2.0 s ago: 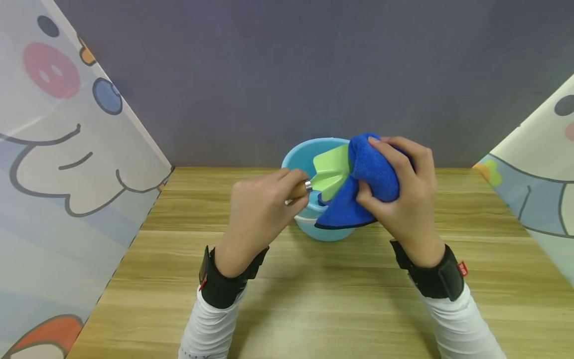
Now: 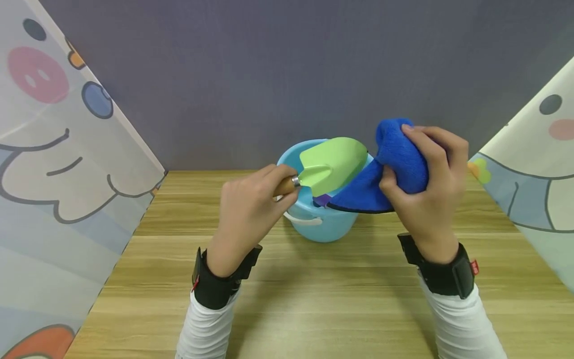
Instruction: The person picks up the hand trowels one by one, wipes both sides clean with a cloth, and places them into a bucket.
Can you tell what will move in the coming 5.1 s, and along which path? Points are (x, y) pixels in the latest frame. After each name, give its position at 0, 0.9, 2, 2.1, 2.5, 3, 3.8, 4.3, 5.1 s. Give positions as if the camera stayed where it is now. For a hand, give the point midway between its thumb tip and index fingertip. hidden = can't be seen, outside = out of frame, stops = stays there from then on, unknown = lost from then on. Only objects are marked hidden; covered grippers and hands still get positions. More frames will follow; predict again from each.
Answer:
green hand trowel with wooden handle: (314, 175) (321, 173) (337, 166) (337, 166) (337, 165) (337, 166) (318, 182) (318, 179) (316, 177)
blue cloth: (387, 168) (346, 206) (328, 203) (328, 203) (329, 202) (331, 201) (340, 194) (351, 189) (360, 180)
left hand: (291, 183) (300, 187) (295, 195) (295, 196) (298, 196) (300, 195) (298, 187) (292, 185) (287, 184)
right hand: (405, 146) (345, 197) (323, 193) (323, 193) (326, 191) (328, 189) (340, 180) (352, 170) (368, 159)

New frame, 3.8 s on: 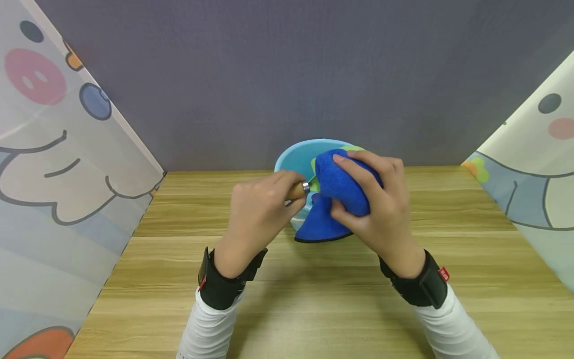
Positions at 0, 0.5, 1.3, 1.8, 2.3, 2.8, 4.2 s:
green hand trowel with wooden handle: (317, 182) (317, 179) (314, 177) (314, 174) (317, 162) hidden hidden
blue cloth: (338, 193) (349, 188) (359, 179) (376, 168) (396, 163) (398, 164) hidden
left hand: (296, 187) (290, 185) (286, 184) (298, 182) (299, 169) (324, 194) unknown
right hand: (338, 179) (350, 170) (366, 158) (387, 144) (411, 136) (410, 136) unknown

